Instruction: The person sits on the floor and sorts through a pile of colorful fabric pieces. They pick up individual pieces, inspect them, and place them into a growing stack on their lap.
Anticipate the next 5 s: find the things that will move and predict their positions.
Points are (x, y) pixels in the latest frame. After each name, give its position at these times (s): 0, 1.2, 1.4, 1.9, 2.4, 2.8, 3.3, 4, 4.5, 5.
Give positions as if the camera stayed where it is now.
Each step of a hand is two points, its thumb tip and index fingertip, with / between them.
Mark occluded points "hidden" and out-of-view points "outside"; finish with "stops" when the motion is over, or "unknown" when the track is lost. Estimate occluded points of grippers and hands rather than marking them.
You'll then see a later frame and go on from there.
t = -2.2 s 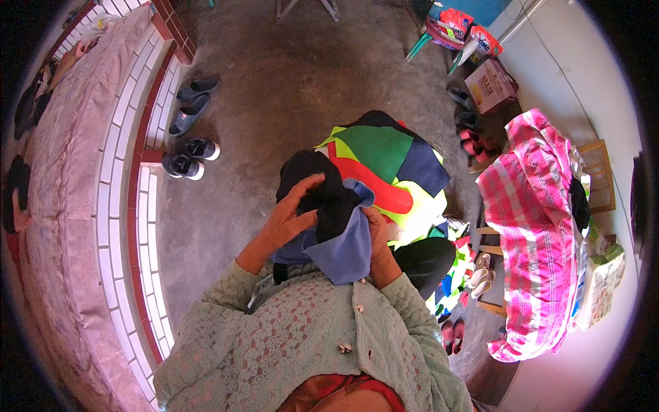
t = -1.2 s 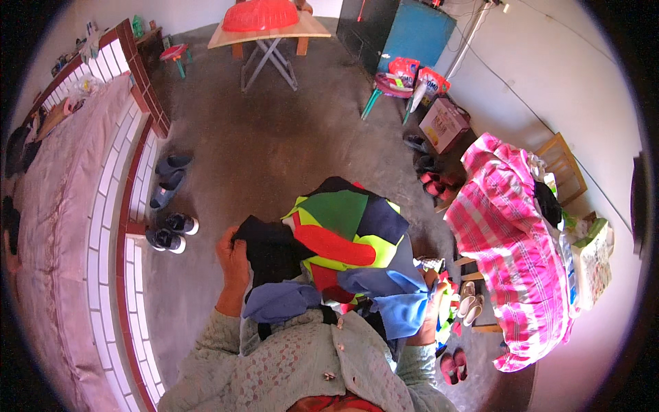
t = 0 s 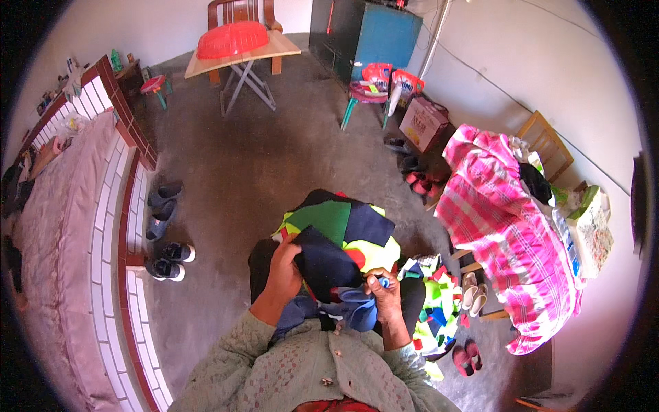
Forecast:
dark navy fabric piece: (327, 264) (370, 289) (370, 290) (369, 291) (375, 260) (376, 186) (347, 216) (352, 222) stops
light blue fabric piece: (355, 309) (394, 302) (399, 302) (409, 306) (422, 289) (419, 249) (397, 274) (403, 291) (365, 265) (277, 305)
left hand: (298, 244)/(307, 228) (326, 321)/(325, 313) (328, 313)/(331, 311) (326, 298)/(330, 286) (323, 258)/(320, 251) (315, 178)/(321, 174) (297, 226)/(307, 220) (368, 293)/(371, 261) (335, 263)/(340, 256) (269, 295)/(270, 288)
right hand: (368, 279)/(365, 275) (422, 269)/(419, 270) (426, 269)/(425, 270) (436, 275)/(434, 277) (455, 258)/(454, 258) (432, 215)/(434, 215) (400, 255)/(400, 250) (440, 268)/(434, 265) (429, 260)/(425, 249) (435, 310)/(430, 308)

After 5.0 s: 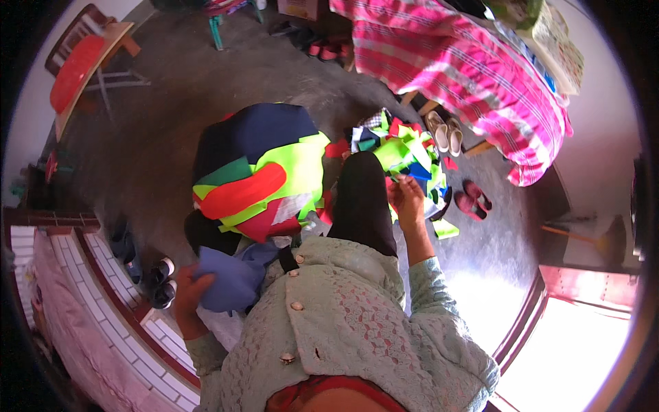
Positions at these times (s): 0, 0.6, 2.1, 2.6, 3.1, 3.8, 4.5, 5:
light blue fabric piece: (229, 278) (249, 263) hidden hidden hidden hidden (225, 271) (225, 271)
bunch of neon green and black scraps: hidden hidden (399, 163) (402, 168) (418, 175) (426, 183) (417, 183) (408, 184)
left hand: (213, 276)/(214, 266) (250, 291)/(241, 273) (294, 195)/(276, 168) (292, 195)/(277, 164) (291, 196)/(276, 163) (295, 204)/(277, 175) (311, 186)/(299, 156) (307, 182)/(296, 160)
right hand: (404, 178)/(398, 178) (378, 236)/(376, 236) (386, 163)/(402, 162) (388, 173)/(399, 172) (412, 164)/(412, 162) (411, 194)/(422, 191) (403, 164)/(405, 160) (419, 165)/(423, 156)

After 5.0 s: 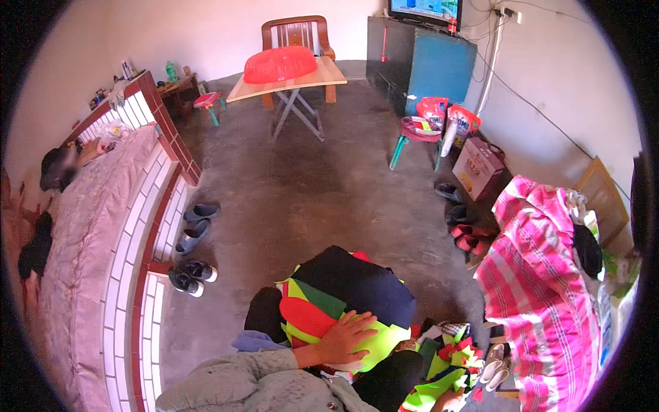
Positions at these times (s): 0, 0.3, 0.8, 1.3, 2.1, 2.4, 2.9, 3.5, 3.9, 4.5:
light blue fabric piece: (255, 341) (255, 341) (255, 341) (255, 341) (255, 341) (268, 364) (266, 368) (258, 379) (273, 389) (245, 382)
bunch of neon green and black scraps: (432, 393) (433, 397) (444, 387) (455, 387) (410, 392) (407, 391) (413, 391) (435, 402) (405, 399) (403, 394)
left hand: (367, 353)/(375, 333) (348, 366)/(355, 348) (310, 361)/(309, 340) (293, 360)/(288, 336) (282, 380)/(276, 347) (268, 381)/(268, 355) (267, 384)/(269, 368) (261, 372)/(263, 350) (285, 377)/(293, 364) (362, 403)/(374, 383)
right hand: (453, 385)/(462, 380) (458, 392)/(467, 387) (468, 387)/(473, 386) (483, 392)/(487, 386) (397, 394)/(414, 393) (395, 391)/(422, 388) (406, 392)/(425, 388) (442, 401)/(453, 395) (410, 399)/(424, 388) (400, 398)/(411, 388)

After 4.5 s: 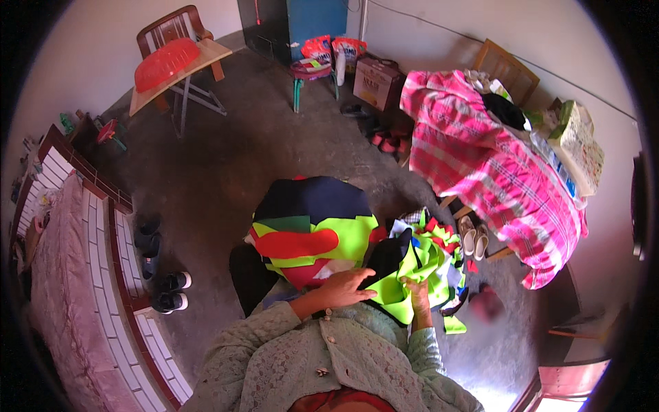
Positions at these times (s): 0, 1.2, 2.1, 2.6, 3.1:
neon green fabric piece: hidden (378, 276) (288, 196) (281, 222) (282, 227)
left hand: (374, 294)/(373, 273) (369, 286)/(378, 281) (272, 217)/(275, 192) (268, 239)/(270, 232) (277, 247)/(263, 245)

